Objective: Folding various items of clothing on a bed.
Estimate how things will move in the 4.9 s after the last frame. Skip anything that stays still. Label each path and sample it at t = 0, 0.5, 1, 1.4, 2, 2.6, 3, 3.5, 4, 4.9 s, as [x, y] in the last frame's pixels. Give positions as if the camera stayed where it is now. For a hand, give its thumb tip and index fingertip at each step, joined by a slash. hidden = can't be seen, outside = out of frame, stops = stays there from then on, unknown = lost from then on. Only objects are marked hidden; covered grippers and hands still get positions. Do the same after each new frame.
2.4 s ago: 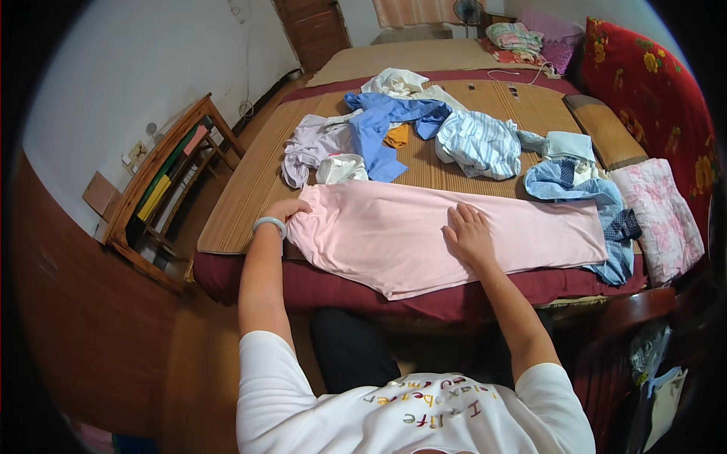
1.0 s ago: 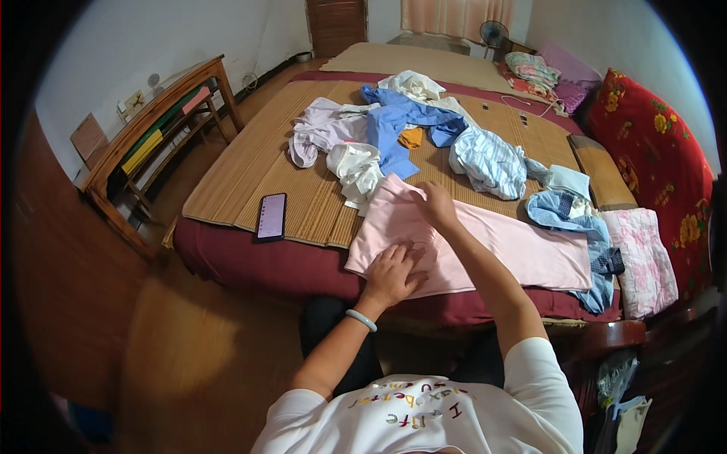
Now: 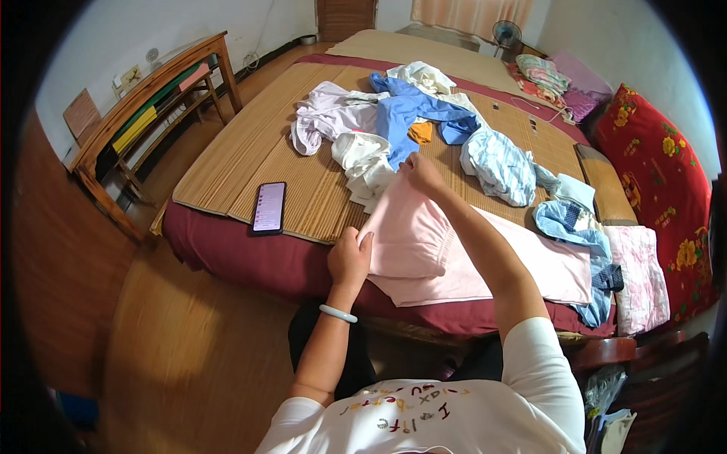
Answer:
pink pants: [452, 252] [452, 252] [455, 254] [453, 252] [454, 250] [458, 256] [464, 253] [476, 255] [486, 252] [478, 254]
left hand: [373, 236]/[357, 240] [378, 234]/[364, 239] [386, 238]/[372, 241] [380, 235]/[367, 240] [360, 240]/[351, 235] [349, 240]/[343, 234] [350, 235]/[344, 229] [435, 237]/[430, 216] [450, 247]/[443, 215] [453, 245]/[445, 214]
right hand: [399, 166]/[407, 166] [403, 171]/[404, 170] [410, 174]/[419, 174] [404, 153]/[413, 154] [405, 141]/[409, 148] [408, 210]/[416, 185] [515, 251]/[527, 237] [519, 252]/[533, 242] [563, 268]/[569, 264] [576, 270]/[578, 278]

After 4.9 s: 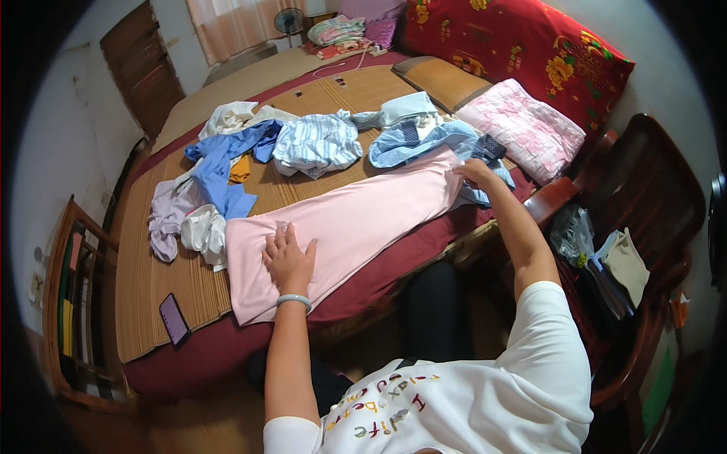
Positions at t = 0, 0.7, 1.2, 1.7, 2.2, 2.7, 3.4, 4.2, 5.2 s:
pink pants: [341, 233] [315, 248] [314, 245] [308, 250] stops
left hand: [312, 243]/[288, 226] [312, 240]/[291, 225] [312, 235]/[295, 220] [306, 242]/[290, 225] [306, 242]/[290, 224] [306, 242]/[291, 224] [316, 245]/[298, 228] [359, 305]/[355, 284] [356, 271]/[343, 251]
right hand: [449, 170]/[457, 174] [327, 239]/[329, 234] [327, 204]/[337, 189] [316, 234]/[314, 213] [366, 202]/[374, 183] [319, 264]/[311, 240] [349, 223]/[350, 201] [348, 222]/[350, 200] [328, 242]/[322, 223]

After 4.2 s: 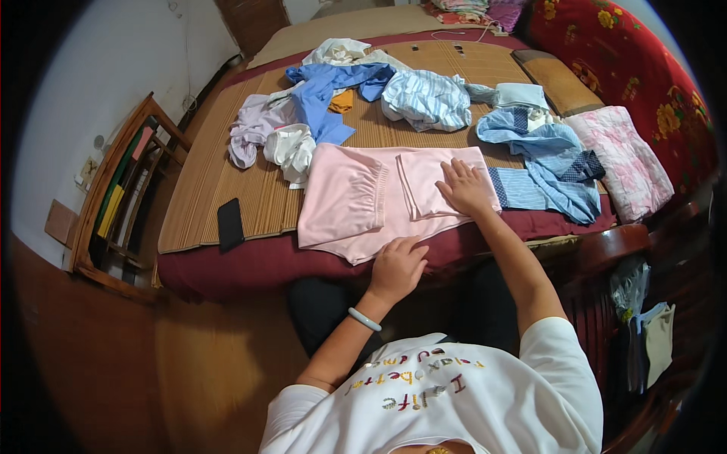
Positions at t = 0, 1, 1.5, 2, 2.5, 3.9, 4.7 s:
pink pants: [390, 199] [390, 199] [390, 199] [393, 195] [405, 193] [409, 201] [407, 204]
left hand: [424, 267]/[428, 245] [432, 233]/[427, 209] [443, 231]/[438, 206] [439, 231]/[435, 206] [456, 235]/[450, 207] [368, 205]/[374, 215] [368, 210]/[373, 218]
right hand: [439, 184]/[447, 164] [413, 196]/[412, 176] [491, 163]/[497, 152] [478, 165]/[492, 173] [499, 160]/[494, 158] [385, 186]/[392, 164] [384, 148]/[390, 144]

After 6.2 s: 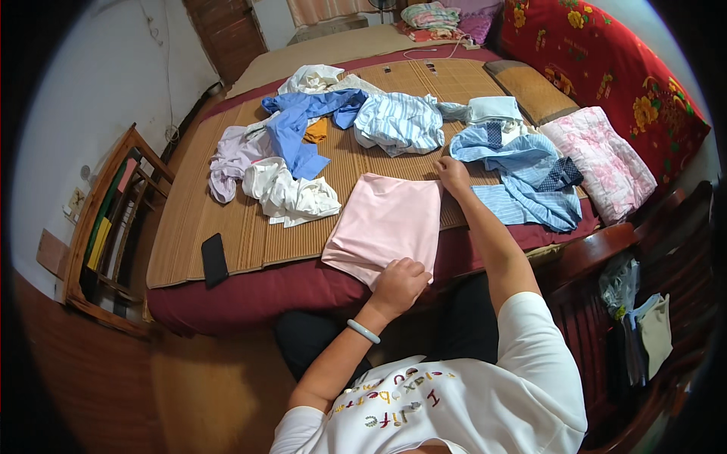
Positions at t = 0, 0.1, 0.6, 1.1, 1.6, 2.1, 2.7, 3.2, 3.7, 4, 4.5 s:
left hand: [426, 283]/[428, 277] [429, 280]/[429, 276] [382, 248]/[352, 222] [381, 250]/[351, 226] [383, 248]/[354, 224] [377, 247]/[349, 223] [314, 217]/[328, 216] [353, 234]/[336, 238] stops
right hand: [435, 162]/[439, 164] [433, 158]/[436, 158] [382, 195]/[390, 176] [354, 214]/[356, 191] [422, 179]/[435, 166] [406, 221]/[418, 198] [410, 220]/[419, 197] [415, 223]/[423, 198] [352, 233]/[349, 206] [382, 195]/[390, 176] [374, 247]/[371, 221]

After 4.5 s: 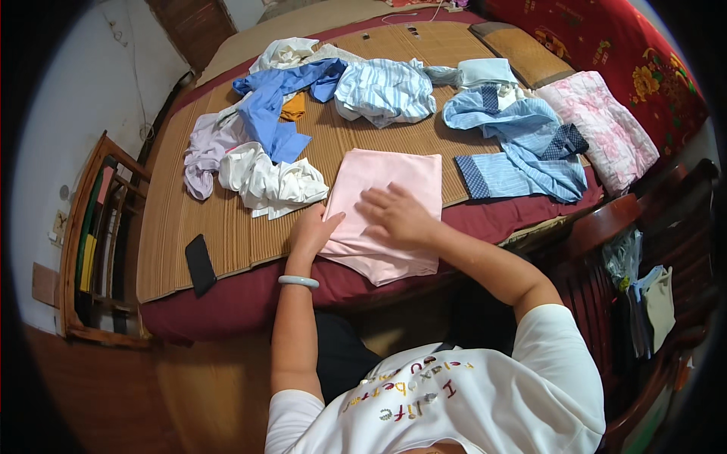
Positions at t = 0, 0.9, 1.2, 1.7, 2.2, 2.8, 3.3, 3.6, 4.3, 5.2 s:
pink pants: [384, 213] [385, 211] [383, 214] [389, 211] [396, 205] [387, 204] [400, 208] stops
left hand: [344, 217]/[326, 221] [338, 216]/[324, 224] [341, 219]/[328, 224] [358, 203]/[356, 198] [341, 197]/[321, 169] [317, 202]/[311, 180] [342, 200]/[327, 190] [327, 192]/[323, 181] [337, 203]/[329, 210] [322, 185]/[317, 193]
right hand: [370, 230]/[364, 201] [361, 307]/[337, 278] [376, 214]/[372, 187] [367, 236]/[359, 197] [395, 191]/[379, 168] [448, 154]/[436, 144] [427, 157]/[432, 159] [423, 146]/[426, 142] [427, 148]/[434, 146] [443, 139]/[442, 149]

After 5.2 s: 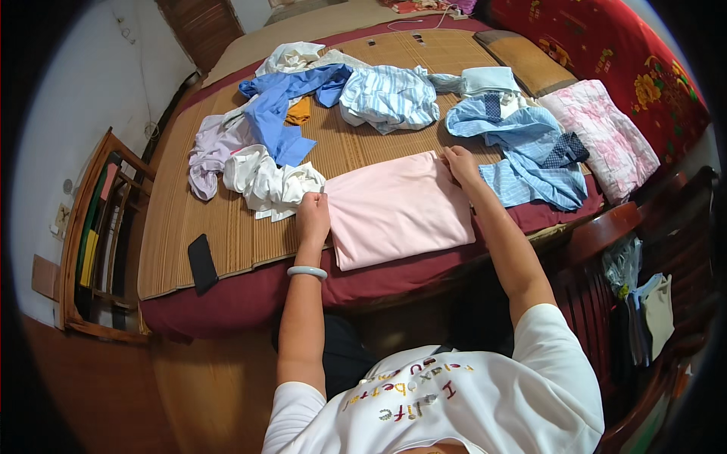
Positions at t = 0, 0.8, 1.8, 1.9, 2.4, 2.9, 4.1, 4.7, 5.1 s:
left hand: [324, 191]/[319, 199] [333, 236]/[321, 217] [323, 252]/[322, 235] [321, 224]/[318, 211] [365, 222]/[348, 195] [369, 214]/[358, 189] [362, 205]/[349, 182] [402, 240]/[390, 207] [355, 206]/[348, 188]
right hand: [444, 148]/[443, 158] [437, 182]/[442, 173] [464, 208]/[463, 186] [455, 187]/[457, 171] [406, 184]/[412, 161] [373, 216]/[371, 189] [422, 198]/[431, 176] [405, 184]/[412, 161] [364, 255]/[360, 220]

